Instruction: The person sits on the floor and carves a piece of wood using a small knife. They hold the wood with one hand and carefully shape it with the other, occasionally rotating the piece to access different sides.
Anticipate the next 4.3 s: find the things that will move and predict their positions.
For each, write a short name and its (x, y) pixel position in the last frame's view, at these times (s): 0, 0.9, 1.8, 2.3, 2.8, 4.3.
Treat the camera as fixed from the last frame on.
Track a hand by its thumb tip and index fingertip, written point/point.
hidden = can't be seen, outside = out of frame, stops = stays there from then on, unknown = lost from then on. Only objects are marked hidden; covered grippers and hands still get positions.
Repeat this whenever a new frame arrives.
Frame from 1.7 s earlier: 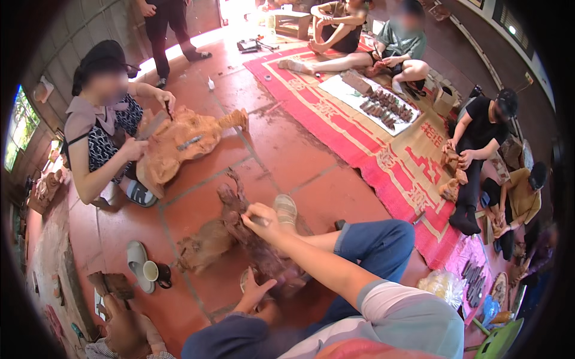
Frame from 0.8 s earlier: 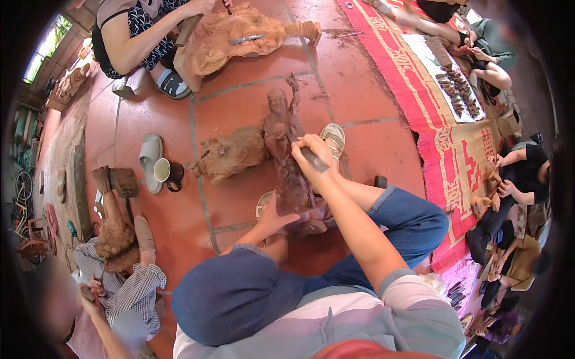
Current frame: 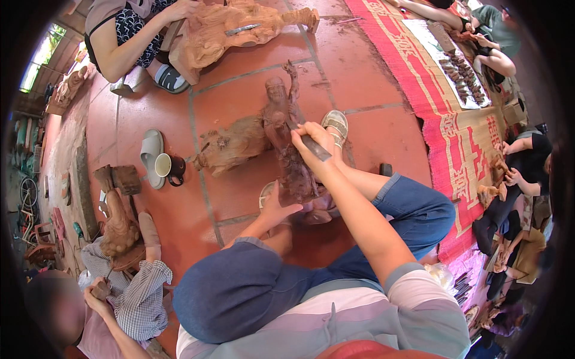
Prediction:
flat metal carving knife: (313, 145) (324, 119) (306, 158) (313, 137) (312, 151) (315, 145)
right hand: (294, 132)/(301, 134) (298, 119)/(301, 116) (299, 143)/(293, 141) (299, 131)/(296, 126) (299, 142)/(300, 142) (301, 139)/(300, 136)

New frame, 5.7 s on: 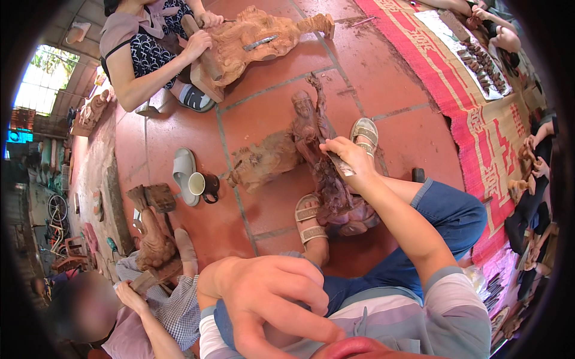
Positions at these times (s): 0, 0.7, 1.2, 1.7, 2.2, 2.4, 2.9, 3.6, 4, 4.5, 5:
flat metal carving knife: (339, 162) (339, 172) (346, 163) (348, 156) (339, 153) (340, 153) (344, 158) (351, 157) (348, 161) (346, 159) (345, 169)
left hand: (291, 348)/outside (301, 358)/outside outside outside/(332, 345) outside unknown

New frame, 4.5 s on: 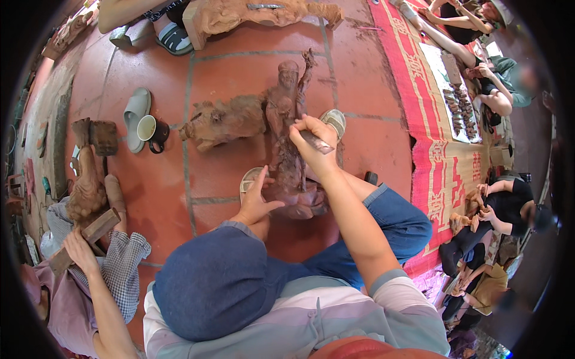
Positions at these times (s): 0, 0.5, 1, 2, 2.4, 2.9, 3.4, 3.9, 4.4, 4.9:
flat metal carving knife: (313, 140) (309, 150) (309, 150) (309, 152) (307, 144) (315, 140) (313, 142) (338, 140) (318, 128) (328, 132)
right hand: (293, 128)/(297, 129) (291, 136)/(295, 136) (290, 136)/(294, 136) (293, 136)/(296, 137) (290, 131)/(294, 130) (296, 131)/(299, 133) (295, 135)/(300, 134) (313, 131)/(314, 132) (300, 127)/(300, 124) (304, 124)/(307, 126)

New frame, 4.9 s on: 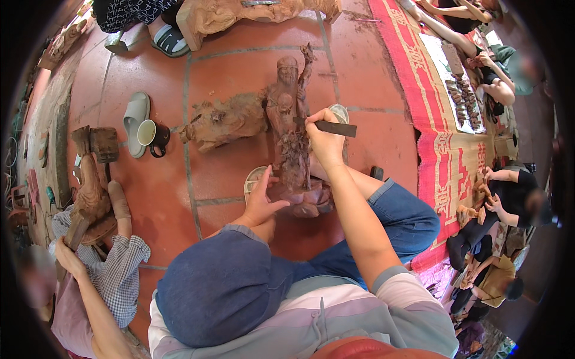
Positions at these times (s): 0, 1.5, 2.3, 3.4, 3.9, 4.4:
flat metal carving knife: (331, 127) (321, 116) (325, 118) (318, 129) (325, 122) (325, 123)

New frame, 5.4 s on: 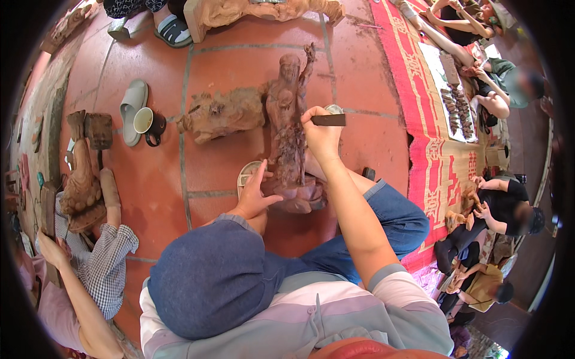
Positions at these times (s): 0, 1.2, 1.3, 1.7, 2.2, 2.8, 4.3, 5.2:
flat metal carving knife: (324, 120) (328, 116) (333, 116) (336, 127) (325, 128) (311, 132) (346, 194) (349, 203)
left hand: (280, 200)/(265, 160) (281, 200)/(265, 159) (281, 201)/(266, 160) (281, 201)/(265, 161) (282, 200)/(266, 160) (280, 201)/(263, 161) (273, 197)/(257, 156) (270, 61)/(252, 44)
right hand: (305, 117)/(305, 121) (306, 116)/(308, 120) (311, 114)/(313, 117) (314, 124)/(319, 120) (302, 123)/(305, 123) (297, 127)/(300, 126) (340, 186)/(343, 188) (338, 192)/(340, 191)

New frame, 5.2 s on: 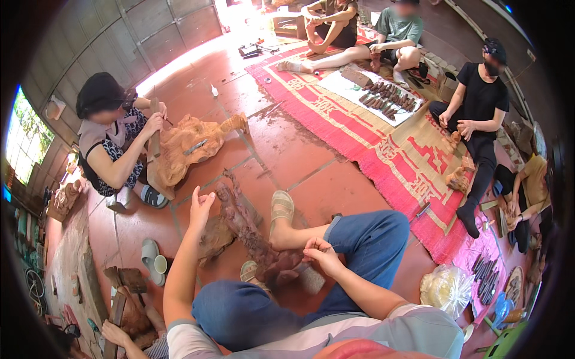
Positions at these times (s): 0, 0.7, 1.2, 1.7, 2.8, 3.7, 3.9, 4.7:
dark reddish-brown wooden statue: (249, 232) (250, 232) (252, 247) (263, 272) (321, 266) (333, 273) (331, 278) (322, 247)
flat metal carving knife: (322, 252) (323, 249) (340, 252) (359, 251) (396, 242) (419, 268) (416, 263) (398, 271)
left hand: (212, 194)/(200, 188) (232, 192)/(226, 183) (253, 205)/(240, 181) (266, 234)/(259, 196) (300, 234)/(280, 206) (333, 207)/(311, 182) (333, 218)/(308, 197) (326, 222)/(321, 198)
right hand: (306, 250)/(308, 248) (321, 246)/(321, 245) (338, 247)/(337, 246) (355, 248)/(345, 235) (387, 226)/(387, 220) (420, 258)/(414, 242) (417, 253)/(408, 237) (401, 263)/(392, 247)

